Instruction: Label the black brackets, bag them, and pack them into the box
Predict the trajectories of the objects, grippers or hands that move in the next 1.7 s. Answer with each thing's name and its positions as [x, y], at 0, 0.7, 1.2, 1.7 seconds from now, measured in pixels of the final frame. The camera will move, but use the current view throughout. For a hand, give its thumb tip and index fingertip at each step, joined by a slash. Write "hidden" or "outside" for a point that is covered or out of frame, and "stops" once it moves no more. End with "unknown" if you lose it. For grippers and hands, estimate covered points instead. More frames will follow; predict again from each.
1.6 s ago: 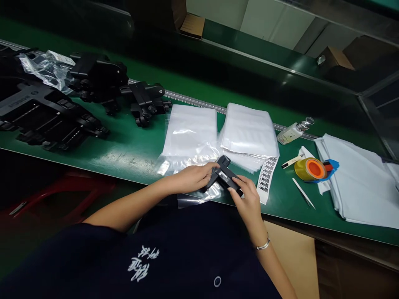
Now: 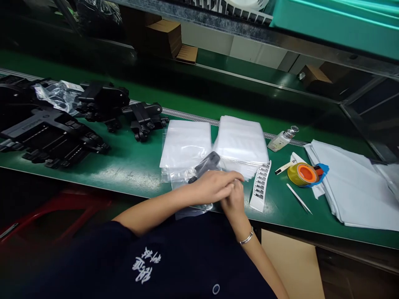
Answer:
black bracket: [208, 168] [199, 198] [224, 191] outside
clear plastic bag: [196, 184] [206, 211] [236, 181] outside
left hand: [231, 191]/[244, 187] [190, 204]/[199, 192] [215, 200]/[222, 163] [237, 206]/[252, 196]
right hand: [221, 187]/[219, 179] [208, 212]/[198, 213] [228, 207]/[230, 186] outside

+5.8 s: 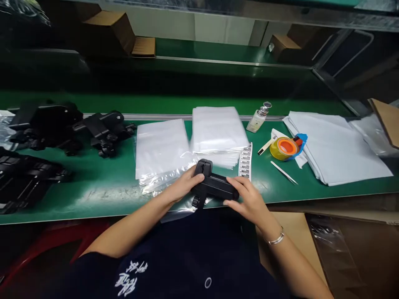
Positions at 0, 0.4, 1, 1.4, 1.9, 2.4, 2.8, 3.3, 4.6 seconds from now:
black bracket: [212, 185] [215, 184] [211, 183] [202, 185] [192, 189] [199, 179] [202, 174] [183, 166] [216, 185]
left hand: [202, 174]/[207, 169] [206, 191]/[201, 170] [191, 194]/[200, 183] [182, 194]/[185, 171] [176, 203]/[175, 178] [173, 172]/[182, 163] [181, 177]/[183, 162] [158, 155]/[173, 158] [190, 198]/[197, 167]
right hand: [230, 199]/[229, 178] [243, 178]/[235, 182] [235, 188]/[234, 177] [228, 191]/[222, 183] [218, 179]/[213, 180] [217, 177]/[219, 176] [221, 172]/[222, 179] [208, 188]/[199, 184] [236, 191]/[230, 169]

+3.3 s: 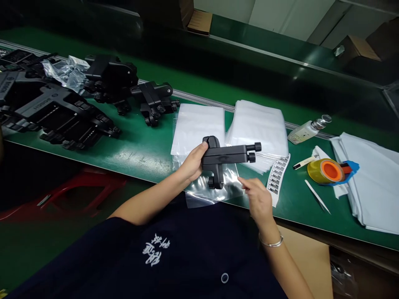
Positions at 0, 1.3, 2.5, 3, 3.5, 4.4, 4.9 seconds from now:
black bracket: [224, 157] [253, 187] [213, 167] [211, 163] [211, 163] [220, 170] [219, 170]
barcode label sheet: [277, 178] [277, 178] [277, 178] [280, 184] [279, 186] [275, 178] [275, 178]
small barcode label: hidden hidden hidden hidden [282, 193] [224, 172] [221, 171]
left hand: [209, 140]/[216, 146] [237, 194]/[244, 164] [212, 151]/[211, 145] [260, 183]/[262, 179] [282, 193]/[282, 189] [211, 164]/[219, 158] [212, 165]/[220, 159]
right hand: [251, 188]/[237, 180] [283, 202]/[272, 175] [282, 187]/[281, 194] [283, 194]/[280, 199] [286, 198]/[285, 194] [233, 169]/[233, 174] [225, 167]/[227, 173]

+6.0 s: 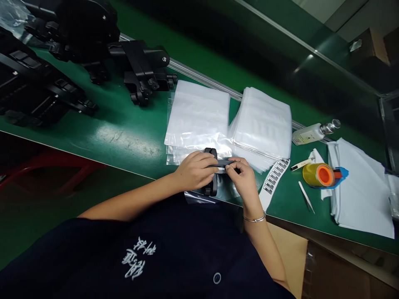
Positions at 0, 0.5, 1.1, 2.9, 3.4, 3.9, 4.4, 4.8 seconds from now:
black bracket: [218, 167] [225, 169] [215, 169] hidden [233, 174] [210, 173] [234, 199] [247, 205]
clear plastic bag: [209, 184] [209, 184] [209, 184] [215, 178] [207, 170] [220, 180] [249, 209] [271, 204]
small barcode label: [221, 169] [224, 172] [220, 172] hidden [234, 178] [211, 185] hidden hidden
left hand: [213, 171]/[221, 169] [225, 178]/[222, 177] [196, 161]/[202, 152] [215, 174]/[210, 178] [216, 186]/[212, 189] [277, 224]/[274, 221] [231, 211]/[240, 197] [245, 211]/[270, 174]
right hand: [226, 166]/[227, 173] [233, 176]/[233, 161] [233, 178]/[224, 170] unknown

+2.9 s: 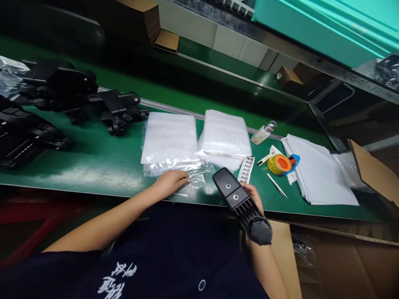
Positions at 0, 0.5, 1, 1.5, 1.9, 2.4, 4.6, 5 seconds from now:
black bracket: hidden [205, 176] [185, 179] [211, 195] [229, 199] outside hidden hidden
clear plastic bag: [190, 183] [179, 174] [189, 178] [218, 197] [231, 186] outside hidden hidden
black bracket: hidden hidden hidden hidden hidden hidden [129, 151] [203, 182]
small barcode label: hidden [205, 178] [185, 187] hidden hidden hidden hidden hidden
left hand: [189, 178]/[186, 184] [188, 185]/[187, 191] [234, 197]/[235, 197] [203, 202]/[211, 191] [218, 201]/[227, 164] [229, 199]/[239, 189] [147, 159]/[155, 147] [188, 171]/[199, 168]

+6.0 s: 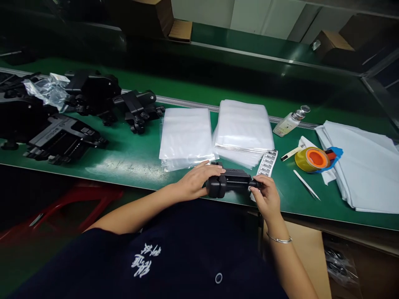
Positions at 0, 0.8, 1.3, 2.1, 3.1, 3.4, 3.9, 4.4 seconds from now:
black bracket: [229, 183] [210, 180] [217, 176] [214, 170] [222, 187] [228, 179] [216, 179] [209, 174]
left hand: [215, 189]/[221, 177] [202, 182]/[199, 162] [198, 161]/[205, 156] [195, 157]/[201, 152] [212, 160]/[221, 156] [205, 193]/[214, 158] [202, 159]/[211, 170] [204, 159]/[206, 156]
right hand: [252, 187]/[254, 180] [239, 180]/[233, 178] [239, 177]/[236, 182] [239, 173]/[230, 184] [241, 175]/[229, 173] [247, 192]/[245, 172] [227, 184]/[234, 178] [261, 178]/[258, 177]

